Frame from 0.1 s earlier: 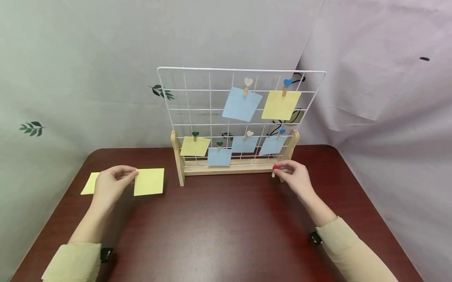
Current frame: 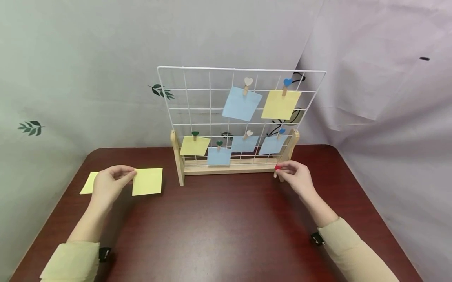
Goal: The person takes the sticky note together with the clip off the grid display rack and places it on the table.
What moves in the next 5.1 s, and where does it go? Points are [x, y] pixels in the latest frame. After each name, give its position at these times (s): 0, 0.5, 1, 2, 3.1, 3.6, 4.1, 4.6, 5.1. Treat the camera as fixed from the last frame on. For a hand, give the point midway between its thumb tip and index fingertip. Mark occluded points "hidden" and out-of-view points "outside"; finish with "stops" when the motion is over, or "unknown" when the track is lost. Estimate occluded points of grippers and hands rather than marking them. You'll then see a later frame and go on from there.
yellow sticky note: [148, 182] [146, 182] [143, 183] [136, 180] [130, 178] stops
red heart wooden clip: [277, 171] [283, 173] [292, 174] [305, 177] [314, 183] [315, 184] [312, 181] stops
left hand: [129, 172] [127, 173] [124, 174] [114, 172] [107, 171] [105, 172] stops
right hand: [275, 169] [282, 172] [291, 173] [305, 177] [314, 180] [315, 183] [312, 180] stops

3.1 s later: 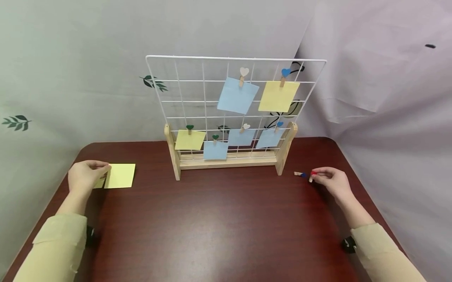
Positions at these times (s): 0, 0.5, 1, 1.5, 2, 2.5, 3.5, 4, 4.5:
left hand: [100, 167] [98, 168] [97, 169] [97, 170] [97, 170] [96, 169] [104, 165] [113, 165] [123, 165]

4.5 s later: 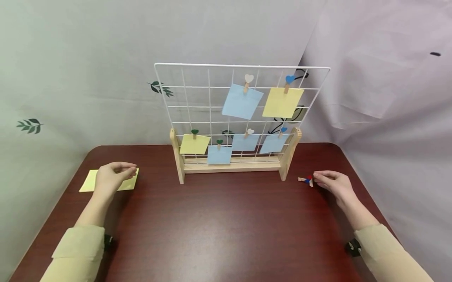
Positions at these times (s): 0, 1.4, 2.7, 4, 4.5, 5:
left hand: [129, 168] [151, 161] [183, 149] [209, 134] [211, 122] [212, 116]
right hand: [312, 175] [303, 162] [289, 154] [271, 142] [260, 132] [256, 120]

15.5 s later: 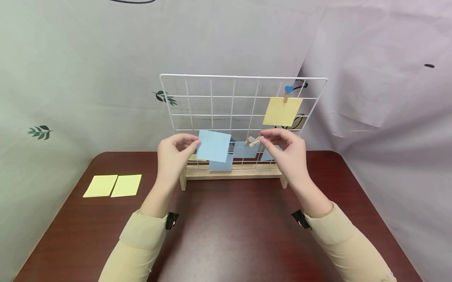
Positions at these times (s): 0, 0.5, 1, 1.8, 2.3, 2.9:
blue sticky note: hidden [206, 154] [197, 162] [181, 175] [173, 182] [164, 188]
white heart wooden clip: hidden [262, 152] [271, 161] [284, 179] [291, 186] [299, 190]

